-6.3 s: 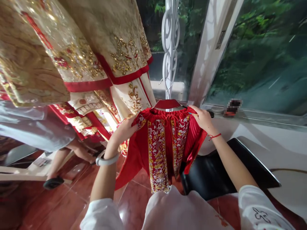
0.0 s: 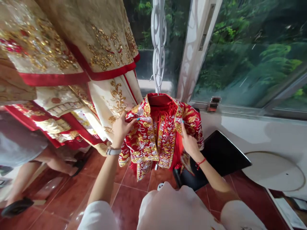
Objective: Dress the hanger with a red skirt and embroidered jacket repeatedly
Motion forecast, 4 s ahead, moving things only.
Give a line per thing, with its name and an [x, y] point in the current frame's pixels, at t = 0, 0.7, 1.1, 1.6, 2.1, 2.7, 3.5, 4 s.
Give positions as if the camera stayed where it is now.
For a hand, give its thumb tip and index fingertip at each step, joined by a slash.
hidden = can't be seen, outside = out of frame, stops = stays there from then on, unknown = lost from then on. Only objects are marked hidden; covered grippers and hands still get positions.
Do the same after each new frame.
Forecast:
red embroidered jacket: [156, 134] [157, 129] [154, 128] [156, 126] [156, 125] [157, 125] [157, 127] [160, 126]
left hand: [137, 118]/[130, 115] [124, 126]/[125, 124] [122, 131]/[115, 130] [121, 110]/[124, 110] unknown
right hand: [186, 137]/[184, 124] [194, 112]/[197, 104] [198, 94]/[195, 94] [191, 110]/[188, 107] [189, 111]/[191, 105] [171, 130]/[170, 132] [174, 154]/[174, 152] [167, 155]/[167, 155]

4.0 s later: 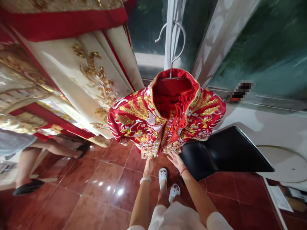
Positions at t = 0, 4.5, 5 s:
right hand: [171, 153]/[171, 153] [171, 183]/[172, 190] [172, 183]/[172, 186]

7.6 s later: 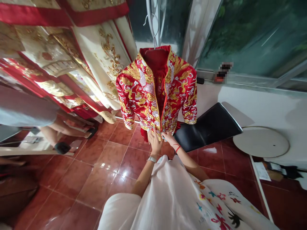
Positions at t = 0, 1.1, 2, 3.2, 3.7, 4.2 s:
red embroidered jacket: [157, 93] [156, 93] [152, 93] hidden [150, 91] [154, 96]
left hand: [162, 136]/[155, 129] [161, 118]/[158, 110] [116, 72]/[118, 80] unknown
right hand: [160, 133]/[164, 137] [158, 109]/[161, 113] [189, 70]/[188, 70] [160, 38]/[151, 46] [129, 67]/[127, 66] [122, 82]/[115, 78]

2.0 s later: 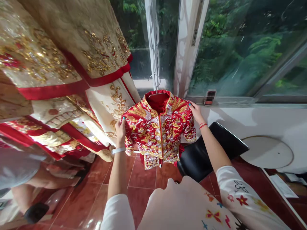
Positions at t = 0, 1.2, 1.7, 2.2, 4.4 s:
red embroidered jacket: [158, 128] hidden [157, 127] [159, 128] [159, 121]
right hand: [188, 104]/[186, 102] [166, 90]/[157, 94] [136, 109]/[134, 109] [130, 123]/[123, 120] [188, 119]/[197, 110]

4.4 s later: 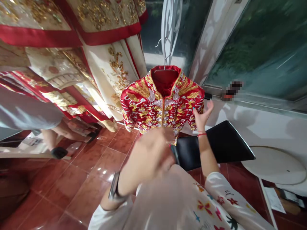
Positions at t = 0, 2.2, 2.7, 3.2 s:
red embroidered jacket: [162, 105] [163, 110] [161, 112] [155, 110]
left hand: [163, 152]/[175, 136] [164, 100]/[163, 102] [158, 132]/[159, 131] [163, 128]/[155, 124]

